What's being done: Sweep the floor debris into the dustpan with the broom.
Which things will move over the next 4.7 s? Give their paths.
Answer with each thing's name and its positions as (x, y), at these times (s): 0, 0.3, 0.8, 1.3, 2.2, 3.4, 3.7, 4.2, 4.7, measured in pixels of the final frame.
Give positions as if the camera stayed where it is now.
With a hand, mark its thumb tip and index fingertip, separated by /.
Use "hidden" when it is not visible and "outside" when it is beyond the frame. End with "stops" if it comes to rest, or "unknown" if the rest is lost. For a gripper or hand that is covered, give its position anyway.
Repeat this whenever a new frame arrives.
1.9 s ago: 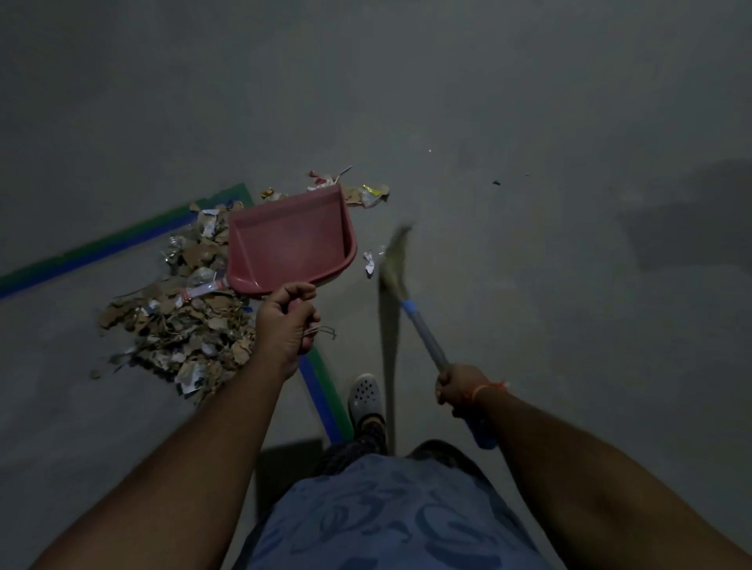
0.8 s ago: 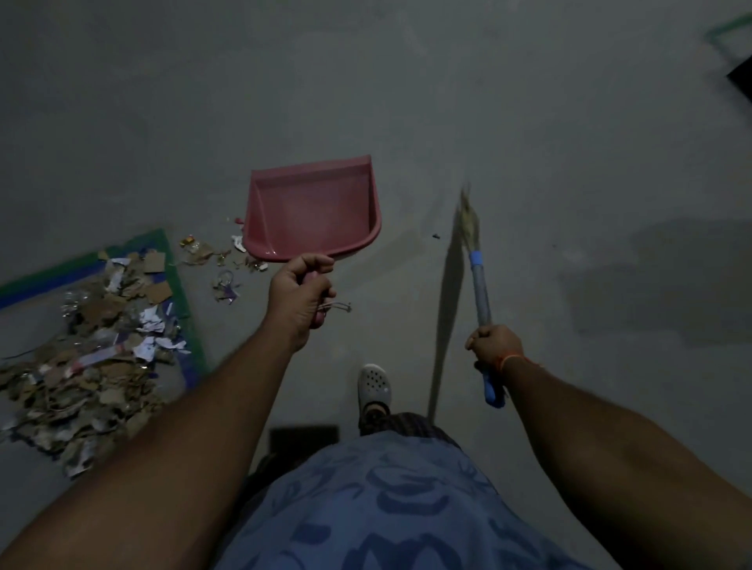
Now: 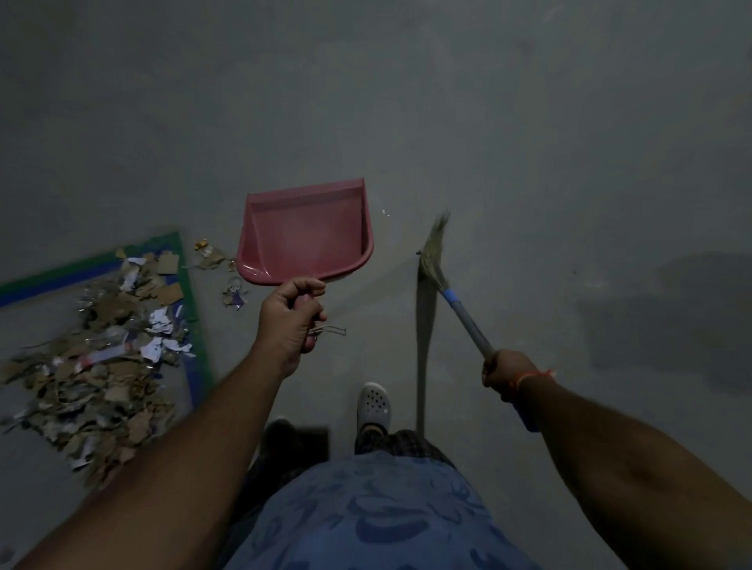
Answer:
red plastic dustpan: (305, 234) (177, 257) outside outside outside outside outside outside outside
grass broom with blue and grey handle: (451, 300) (351, 302) (138, 336) (38, 361) (195, 306) (114, 273) (31, 307) (46, 335) (152, 391)
pile of cardboard and paper scraps: (103, 364) (103, 364) outside outside outside outside outside outside outside
left hand: (317, 306)/(323, 290) (214, 325)/(211, 308) outside outside outside outside outside outside outside
right hand: (488, 380)/(488, 380) (396, 377)/(398, 377) (209, 380)/(211, 377) (179, 392)/(182, 398) (260, 373)/(256, 381) (184, 300)/(193, 300) (129, 309)/(134, 311) (189, 368)/(185, 376) (227, 432)/(240, 424)

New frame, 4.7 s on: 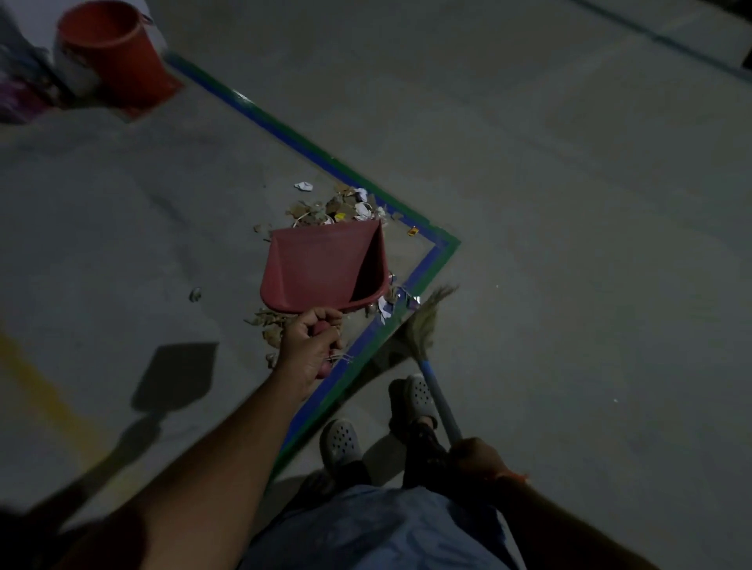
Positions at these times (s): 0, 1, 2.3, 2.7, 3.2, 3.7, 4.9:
red plastic dustpan: (324, 268) (258, 239) (217, 306) (246, 404) (168, 537) outside outside
grass broom with blue and grey handle: (427, 370) (365, 247) (366, 296) (356, 380) (366, 457) (280, 421) (151, 260)
pile of cardboard and paper scraps: (335, 212) (336, 236) (321, 281) (340, 296) (325, 305) (299, 303) (286, 253)
left hand: (336, 337)/(342, 323) (293, 304)/(292, 287) (264, 373)/(261, 358) (298, 466)/(296, 453) outside outside outside
right hand: (446, 467)/(452, 469) (412, 321)/(411, 326) (429, 399)/(424, 411) (456, 475)/(456, 487) (441, 512)/(445, 513) (349, 520)/(347, 535) (144, 344)/(139, 352)

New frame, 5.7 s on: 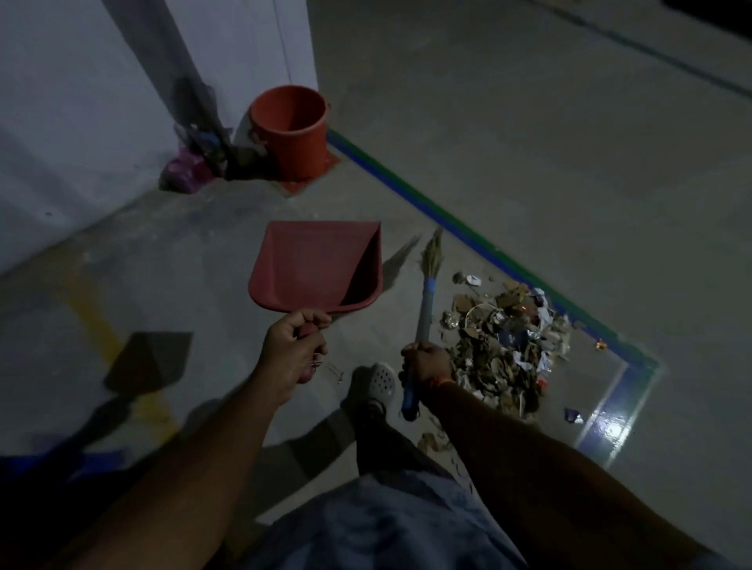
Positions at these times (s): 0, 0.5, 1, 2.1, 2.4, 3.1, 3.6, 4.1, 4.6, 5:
red plastic dustpan: (317, 268) (382, 162) (407, 114) (475, 75) (511, 83) (598, 152) (625, 184) (618, 198) (573, 191) (504, 181)
grass broom with blue and grey handle: (429, 289) (440, 251) (436, 205) (484, 154) (520, 154) (612, 235) (620, 273) (583, 335) (522, 291) (451, 307)
pile of cardboard and paper scraps: (503, 350) (503, 350) (486, 343) (491, 326) (493, 328) (500, 337) (508, 341) (499, 355) (494, 350) (481, 361)
left hand: (317, 343)/(328, 326) (363, 213)/(374, 204) (372, 151)/(384, 150) (435, 98)/(444, 97) (465, 106)/(474, 103) (547, 169)/(558, 170) (571, 197)/(582, 198) (559, 207)/(572, 207) (514, 199)/(526, 199) (450, 186)/(459, 188)
right hand: (407, 356)/(402, 357) (413, 293)/(405, 291) (382, 221)/(374, 217) (427, 170)/(426, 163) (455, 178)/(454, 164) (579, 248)/(580, 248) (540, 298)/(542, 293) (528, 345)/(525, 344) (435, 313)/(433, 307) (371, 303)/(368, 297)

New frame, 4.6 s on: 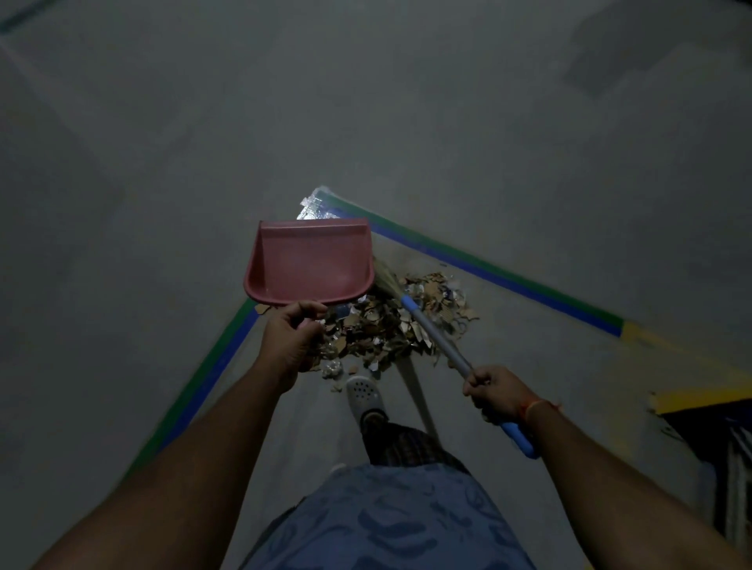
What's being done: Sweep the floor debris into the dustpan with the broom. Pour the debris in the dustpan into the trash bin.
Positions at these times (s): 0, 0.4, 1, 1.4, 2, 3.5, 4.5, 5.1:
red plastic dustpan: (310, 263) (318, 350) (338, 432) (299, 489) (215, 401) (303, 374) (305, 376) (316, 379)
grass broom with blue and grey handle: (410, 304) (465, 376) (490, 450) (472, 433) (327, 355) (356, 361) (364, 356) (370, 358)
pile of cardboard and paper scraps: (382, 320) (401, 360) (418, 377) (368, 306) stops
left hand: (319, 331)/(326, 316) (323, 427)/(331, 411) (342, 513)/(353, 499) outside/(318, 555) (211, 470)/(223, 457) (304, 405)/(309, 401) (309, 402)/(314, 398) (316, 409)/(322, 403)
right hand: (473, 392)/(472, 396) (492, 478)/(490, 485) (505, 559)/(511, 567) outside (349, 458)/(344, 441) (370, 410)/(372, 407) (381, 385)/(375, 372) (374, 376)/(379, 375)

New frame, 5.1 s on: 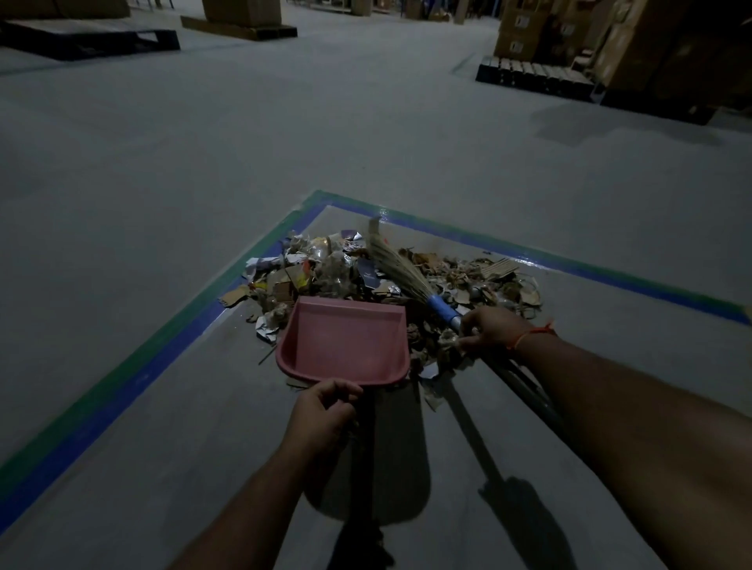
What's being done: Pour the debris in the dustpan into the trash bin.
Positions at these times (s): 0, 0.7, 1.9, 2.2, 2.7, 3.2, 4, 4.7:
red plastic dustpan: (345, 343) (337, 346) (269, 453) (278, 422) (296, 383) (296, 365) (289, 365) (289, 365)
grass broom with blue and grey handle: (443, 310) (450, 316) (436, 308) (442, 316) (422, 328) (416, 335) (398, 312) (386, 296)
pile of cardboard and paper scraps: (394, 288) (394, 288) (381, 314) (385, 314) (391, 310) (396, 309) (384, 310) (380, 308)
left hand: (346, 418)/(359, 401) (335, 425)/(346, 408) (214, 533)/(239, 517) (236, 494)/(258, 479) (263, 442)/(280, 431) (274, 415)/(290, 406) (263, 418)/(278, 409) (266, 420)/(282, 409)
right hand: (456, 346)/(464, 343) (456, 347)/(451, 343) (436, 325)/(433, 291) (452, 333)/(438, 298) (430, 350)/(410, 321) (445, 358)/(411, 327) (403, 328)/(390, 336) (393, 319)/(382, 316)

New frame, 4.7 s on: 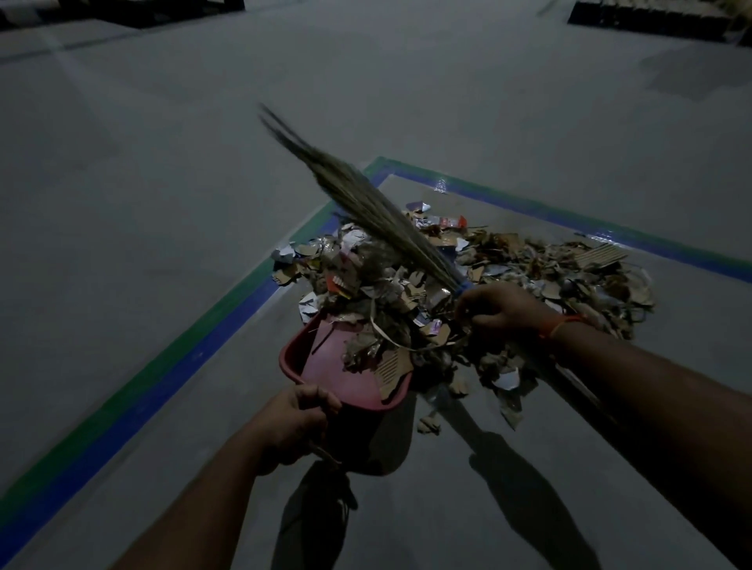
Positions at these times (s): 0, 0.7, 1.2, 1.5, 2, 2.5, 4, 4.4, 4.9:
red plastic dustpan: (345, 363) (346, 364) (347, 372) (364, 360) (373, 360) (382, 366) (357, 331) (339, 316) hidden
grass broom with blue and grey handle: (465, 290) (494, 333) (497, 362) (516, 339) (502, 322) (532, 340) (503, 307) (509, 286) hidden
pile of cardboard and paper scraps: (447, 296) (452, 301) (462, 306) (464, 301) (458, 297) (465, 301) (498, 277) stops
left hand: (318, 426)/(336, 414) (320, 421)/(335, 412) (318, 432)/(335, 422) (341, 416)/(358, 405) (344, 411)/(359, 402) (341, 415)/(359, 403) (334, 392)/(349, 378) (318, 408)/(340, 388) unknown
right hand: (472, 319)/(459, 314) (512, 362)/(491, 353) (514, 402)/(497, 395) (534, 375)/(511, 367) (516, 353)/(501, 351) (547, 373)/(529, 374) (499, 342)/(488, 336) (507, 334)/(496, 327) unknown

